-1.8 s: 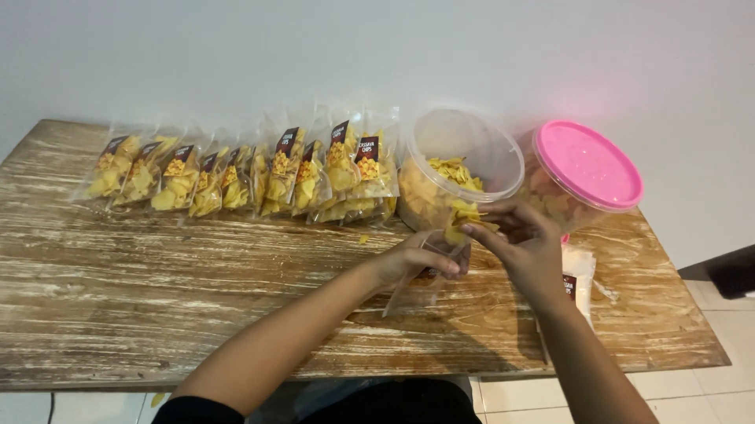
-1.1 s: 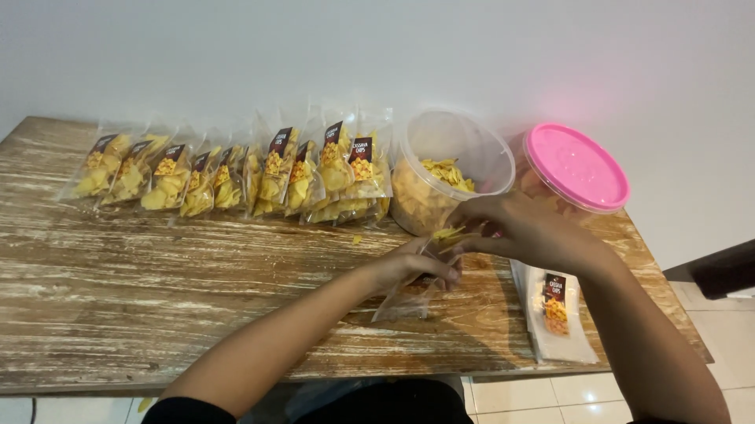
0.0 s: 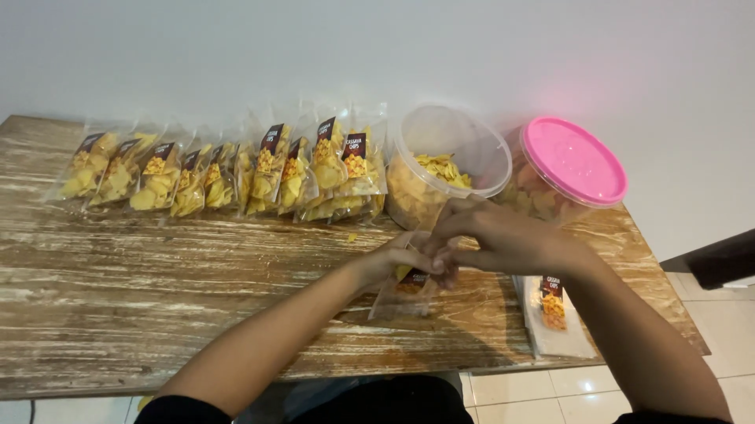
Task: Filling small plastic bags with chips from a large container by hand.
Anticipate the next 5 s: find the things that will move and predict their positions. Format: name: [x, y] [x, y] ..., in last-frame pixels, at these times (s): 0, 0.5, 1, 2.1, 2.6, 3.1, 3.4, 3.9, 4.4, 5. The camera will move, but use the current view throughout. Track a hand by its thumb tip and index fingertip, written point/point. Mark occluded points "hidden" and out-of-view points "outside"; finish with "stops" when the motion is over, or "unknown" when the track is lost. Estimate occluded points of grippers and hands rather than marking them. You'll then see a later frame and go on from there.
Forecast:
clear cassava chips bag: [407, 280] [436, 247] [402, 292] [411, 279] [410, 271] [409, 271] [409, 274] [412, 277] [407, 278] [403, 274]
handful of yellow chips: [405, 273] [421, 249] [390, 310] [397, 303] [396, 298] [394, 294] [395, 292] hidden hidden hidden
handful of yellow chips: hidden hidden hidden hidden [449, 135] [474, 155] [446, 221] hidden hidden hidden
left hand: [443, 272]/[455, 255] [427, 272]/[457, 237] [424, 251]/[464, 249] [414, 238]/[459, 238] [416, 233]/[453, 227] [418, 235]/[455, 229] [425, 252]/[467, 235] [428, 251]/[459, 251] [423, 221]/[455, 228] [418, 225]/[454, 220]
right hand: [444, 265]/[435, 259] [479, 218]/[479, 231] [442, 258]/[430, 256] [462, 185]/[454, 170] [457, 146]/[453, 128] [483, 169]/[483, 142] [450, 237]/[451, 206] [457, 185]/[456, 164] [418, 187]/[399, 153] [428, 186]/[427, 168]

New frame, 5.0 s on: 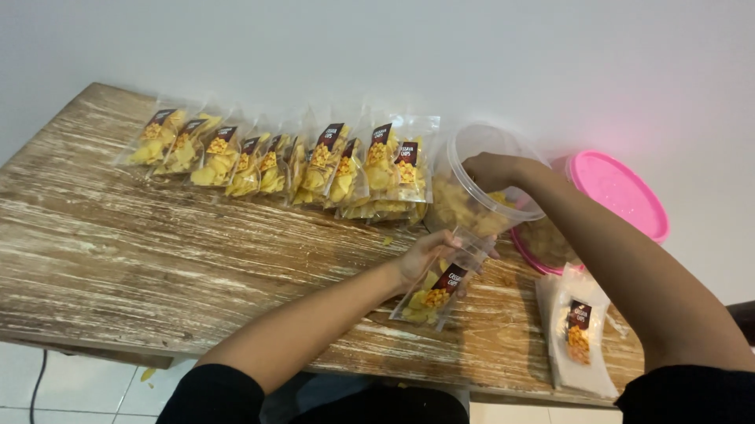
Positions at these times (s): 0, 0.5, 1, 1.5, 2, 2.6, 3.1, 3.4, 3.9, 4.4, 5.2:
clear cassava chips bag: [441, 283] [443, 285] [448, 279] [449, 283] [448, 286] [445, 283] [444, 278] [431, 282] [435, 274] [424, 274] [452, 266]
handful of yellow chips: hidden hidden [531, 166] [503, 224] [500, 242] [452, 269] hidden hidden hidden hidden hidden
left hand: [465, 237]/[499, 238] [463, 243]/[501, 247] [468, 247]/[507, 248] [468, 260]/[512, 248] [471, 264]/[515, 244] [463, 242]/[491, 235] [465, 244]/[501, 237] [445, 232]/[467, 228] [440, 224]/[458, 225] [420, 227]/[441, 227] [465, 219]/[504, 223]
right hand: [468, 204]/[468, 186] [482, 205]/[474, 190] [515, 185]/[524, 163] [487, 245]/[496, 214] [495, 254]/[485, 236] [498, 255]/[490, 240] [493, 240]/[492, 221] [474, 194]/[472, 170] [449, 206]/[439, 163] [453, 204]/[445, 173] [488, 201]/[468, 177]

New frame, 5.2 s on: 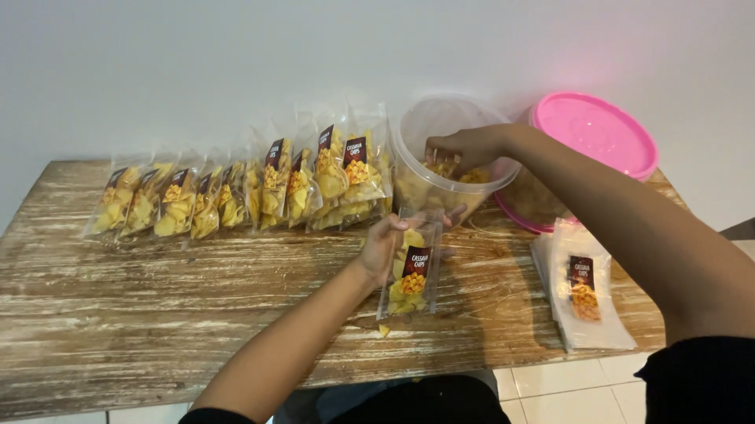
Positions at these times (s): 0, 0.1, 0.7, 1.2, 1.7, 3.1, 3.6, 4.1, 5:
clear cassava chips bag: [410, 269] [411, 269] [412, 268] [409, 269] [412, 266] [410, 280] [407, 276] [408, 285] [402, 257]
handful of yellow chips: hidden hidden [444, 164] [440, 167] [461, 143] [425, 252] [425, 237] hidden hidden
left hand: [410, 218]/[458, 210] [408, 218]/[456, 210] [401, 220]/[426, 212] [408, 209]/[426, 206] [429, 219]/[459, 207] [419, 253]/[455, 242] [408, 241]/[443, 226] [422, 255]/[466, 247] [419, 223]/[412, 210]
right hand: [457, 180]/[432, 160] [458, 181]/[437, 164] [455, 170]/[439, 155] [448, 180]/[439, 174] [471, 153]/[462, 141] [436, 240]/[430, 240] [427, 231]/[426, 227] [439, 249]/[434, 246] [440, 238]/[429, 228]

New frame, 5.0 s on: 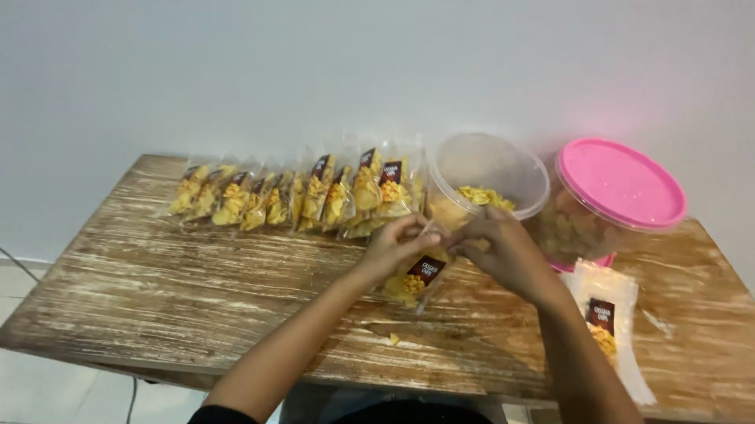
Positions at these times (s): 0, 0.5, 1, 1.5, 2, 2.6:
right hand: [457, 256]/[448, 246] [448, 250]/[456, 223] [456, 248]/[464, 246] [453, 243]/[456, 239] [446, 244]/[449, 241] [441, 244]/[445, 239]

